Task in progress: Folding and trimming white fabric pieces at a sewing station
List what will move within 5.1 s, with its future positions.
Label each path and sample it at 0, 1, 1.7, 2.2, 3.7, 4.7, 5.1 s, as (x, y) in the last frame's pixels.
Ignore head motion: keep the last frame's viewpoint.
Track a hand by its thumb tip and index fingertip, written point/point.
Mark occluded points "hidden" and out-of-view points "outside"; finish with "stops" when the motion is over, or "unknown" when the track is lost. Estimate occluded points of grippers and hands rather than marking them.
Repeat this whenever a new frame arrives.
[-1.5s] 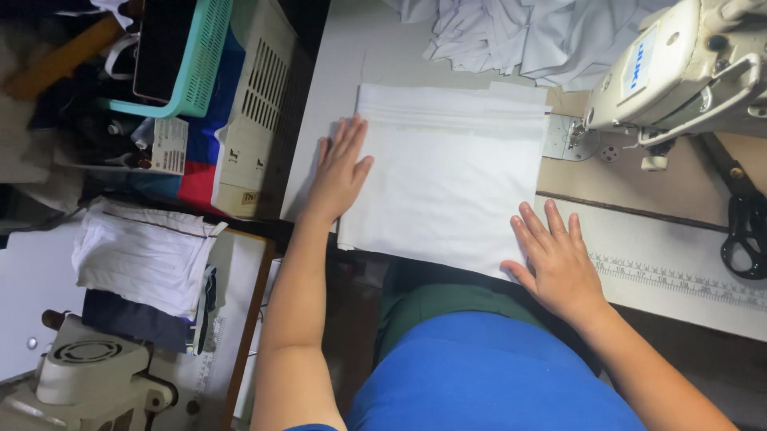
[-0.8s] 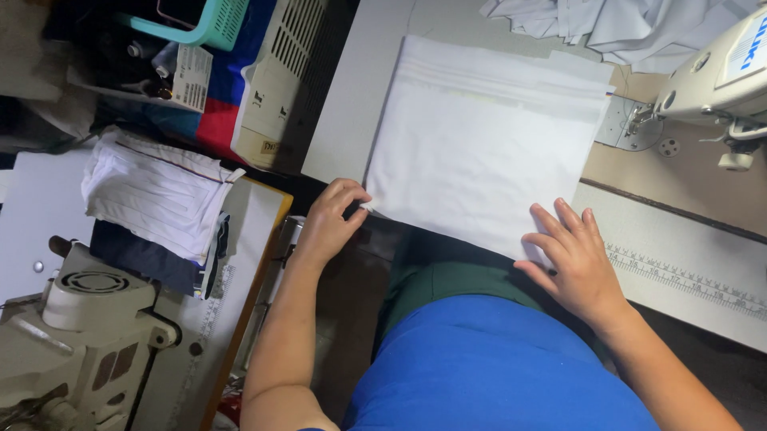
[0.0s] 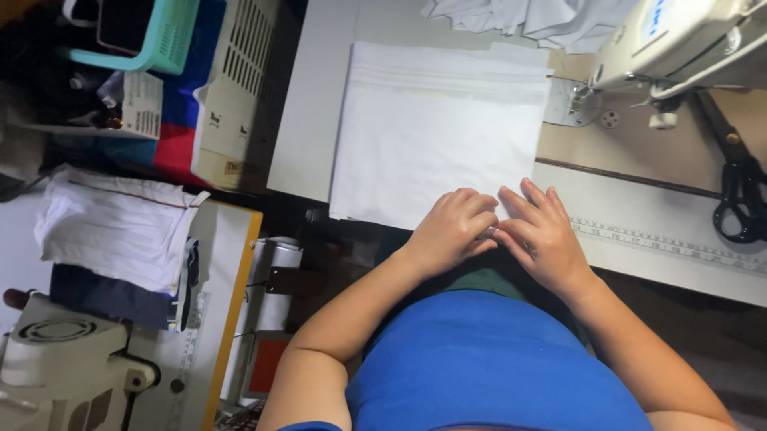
large white fabric panel: (437, 138) (466, 104) (259, 130) (225, 186) stops
small white fabric piece: hidden hidden hidden hidden (275, 81) (369, 23) hidden
left hand: (498, 243)/(489, 224) (392, 195)/(407, 111) (155, 116)/(136, 115) (376, 156)/(374, 146) (262, 73)/(252, 72) (370, 24)/(369, 27) (303, 160)/(299, 152)
right hand: (494, 233)/(502, 229) (550, 214)/(541, 204) (530, 215)/(522, 205) (507, 215)/(497, 198) (506, 216)/(498, 199) (509, 218)/(503, 203) (502, 216)/(494, 200)

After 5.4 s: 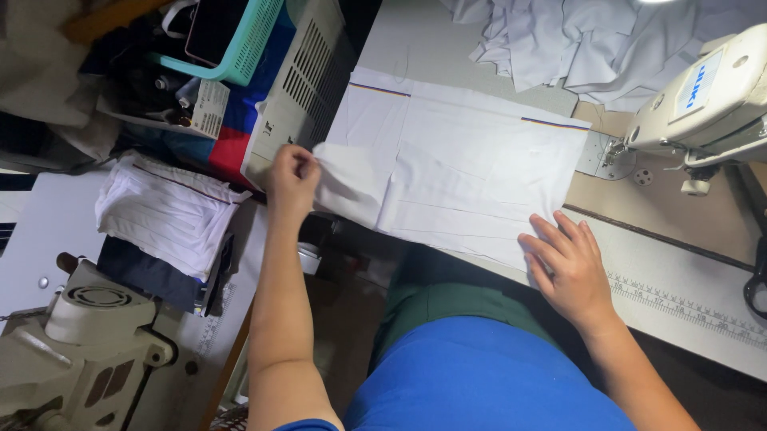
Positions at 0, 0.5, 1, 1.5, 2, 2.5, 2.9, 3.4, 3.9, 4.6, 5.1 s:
small white fabric piece: (348, 177) (408, 233) (525, 252) (454, 225) (418, 185) (413, 172) stops
white fabric piece with striped trim: (463, 126) (463, 126) (463, 126) (463, 126) (463, 126) (463, 126) (462, 114) (423, 104) (341, 20) (101, 130) (386, 224)
left hand: (314, 165)/(309, 162) (437, 222)/(446, 198) (366, 198)/(363, 182) (423, 209)/(411, 162) (381, 168)/(387, 146) (348, 129)/(341, 120) (353, 97)/(349, 95) (319, 53)/(318, 49) outside outside (348, 212)/(376, 190)
right hand: (528, 255)/(521, 238) (490, 267)/(509, 208) (532, 235)/(532, 228) (446, 223)/(447, 199) (438, 148)/(430, 126) (431, 165)/(422, 151) (434, 174)/(425, 165) (437, 173)/(424, 162) (441, 173)/(429, 162) (505, 118)/(514, 116) (455, 215)/(423, 134)

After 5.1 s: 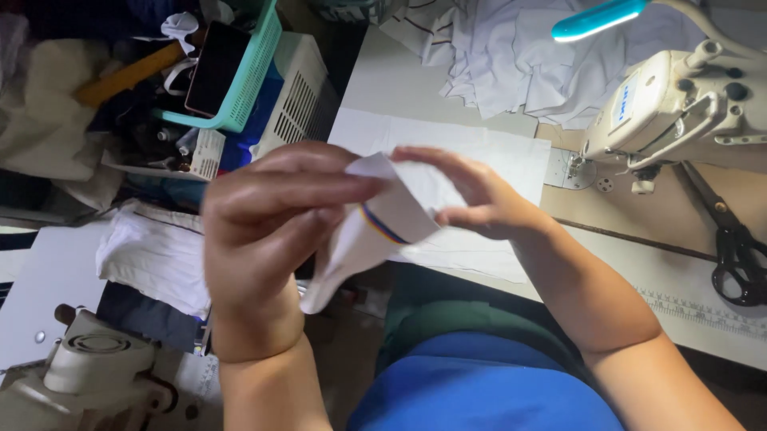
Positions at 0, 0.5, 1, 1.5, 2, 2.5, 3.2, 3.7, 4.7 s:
white fabric piece with striped trim: (378, 227) (500, 257) (603, 239) (601, 235) (610, 245) (604, 248) (528, 252) (435, 211) (474, 247)
black tailor scissors: (727, 227) (727, 227) (736, 235) (733, 277) (603, 358) (583, 326) (615, 299) (726, 235) (729, 231)
left hand: (345, 204)/(366, 187) (430, 188)/(436, 164) (478, 223)/(483, 195) (483, 232)/(484, 197) (524, 227)/(520, 186) (510, 243)/(503, 197) (499, 255)/(491, 206) (387, 237)/(365, 188) (435, 238)/(444, 204)
right hand: (438, 217)/(405, 154) (564, 342)/(555, 333) (761, 285)/outside (756, 347)/outside (663, 422)/(592, 402) (600, 370)/(571, 364) (624, 334)/(613, 330) (721, 283)/(743, 264) (543, 255)/(542, 252)

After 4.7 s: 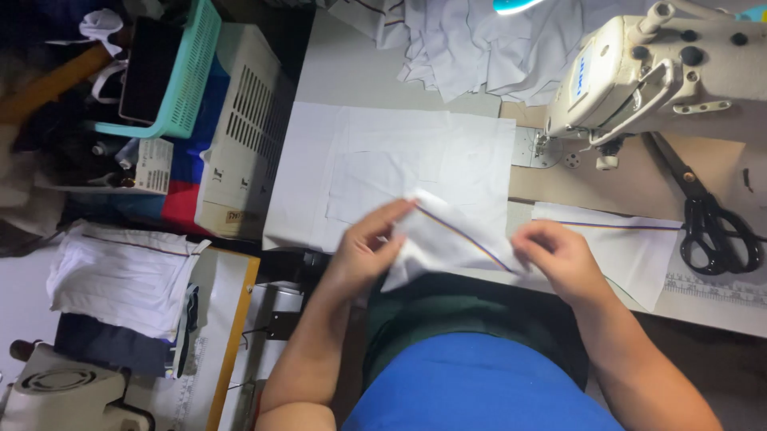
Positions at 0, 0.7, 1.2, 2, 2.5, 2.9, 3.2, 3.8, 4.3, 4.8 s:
white fabric piece with striped trim: (446, 243) (387, 151) (380, 151) (378, 154) (385, 152) stops
white fabric piece with striped trim and green edge: (617, 249) (617, 249) (617, 249) (617, 249) (617, 249) (606, 243) (621, 243) (596, 235) (455, 202) (432, 147)
left hand: (404, 239)/(410, 203) (337, 143)/(347, 117) (330, 145)/(333, 127) (335, 180)/(332, 181) (360, 181)/(356, 167) (516, 237)/(517, 232) (551, 209)/(548, 215) (552, 251)/(555, 252) (396, 200)/(405, 189) (384, 136)/(386, 113)
right hand: (518, 243)/(517, 241) (429, 130)/(425, 118) (425, 132)/(422, 118) (423, 133)/(419, 120) (484, 184)/(478, 178) (647, 249)/(647, 244) (646, 265)/(650, 260) (571, 249)/(569, 214) (494, 213)/(497, 184) (467, 149)/(483, 99)

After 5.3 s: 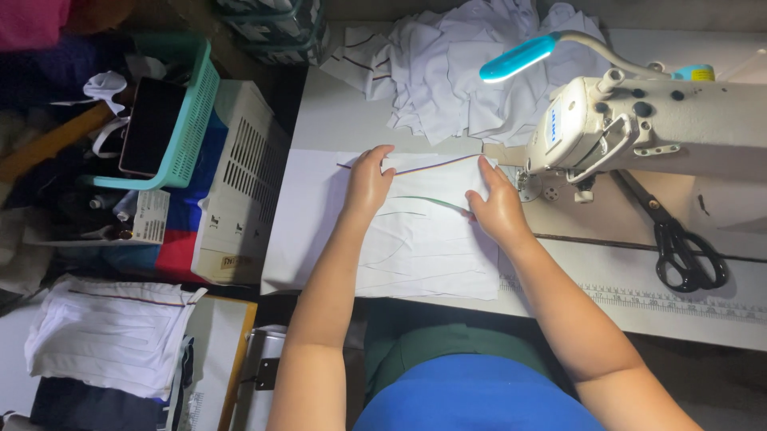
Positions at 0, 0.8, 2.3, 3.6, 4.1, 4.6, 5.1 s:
small white fabric piece: hidden hidden hidden (426, 119) (438, 193) (427, 217) (406, 189)
white fabric piece with striped trim and green edge: (437, 182) (453, 185) (446, 187) (452, 183) stops
left hand: (391, 171)/(390, 148) (436, 160)/(437, 156) (388, 196)/(387, 193) (443, 133)/(440, 130) (451, 185)/(451, 181) (385, 199)/(387, 195) (364, 180)/(362, 166)
right hand: (467, 197)/(479, 158) (473, 203)/(483, 165) (483, 221)/(487, 216) (473, 217)/(475, 215) (475, 209)/(480, 189) (457, 218)/(455, 210) (436, 175)/(437, 172)

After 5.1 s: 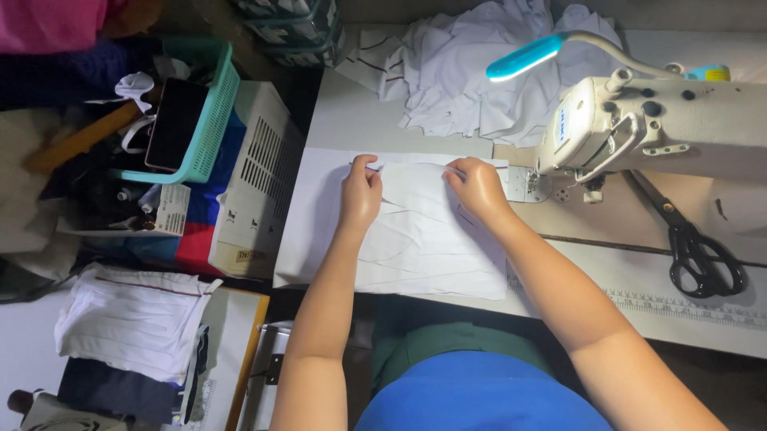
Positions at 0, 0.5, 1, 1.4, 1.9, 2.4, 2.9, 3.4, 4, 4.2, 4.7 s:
small white fabric piece: (417, 187) (419, 180) (421, 153) (426, 178) (432, 182) (433, 182) (429, 181) (431, 181) (431, 184) (434, 186) (435, 189)
left hand: (375, 177)/(374, 163) (382, 171)/(376, 155) (379, 160)/(386, 151) (382, 178)/(390, 176) (381, 179)/(389, 177) (382, 179)/(391, 177) (376, 180)/(390, 173) (374, 180)/(385, 168) (388, 251)/(386, 243) (401, 261)/(399, 256) (403, 257)/(399, 255)
right hand: (447, 174)/(448, 170) (452, 165)/(453, 148) (463, 150)/(457, 150) (461, 202)/(456, 201) (469, 173)/(474, 171) (476, 164)/(478, 164) (464, 185)/(469, 181) (459, 203)/(461, 202) (470, 221)/(471, 212) (472, 222)/(470, 215) (478, 221)/(476, 215)

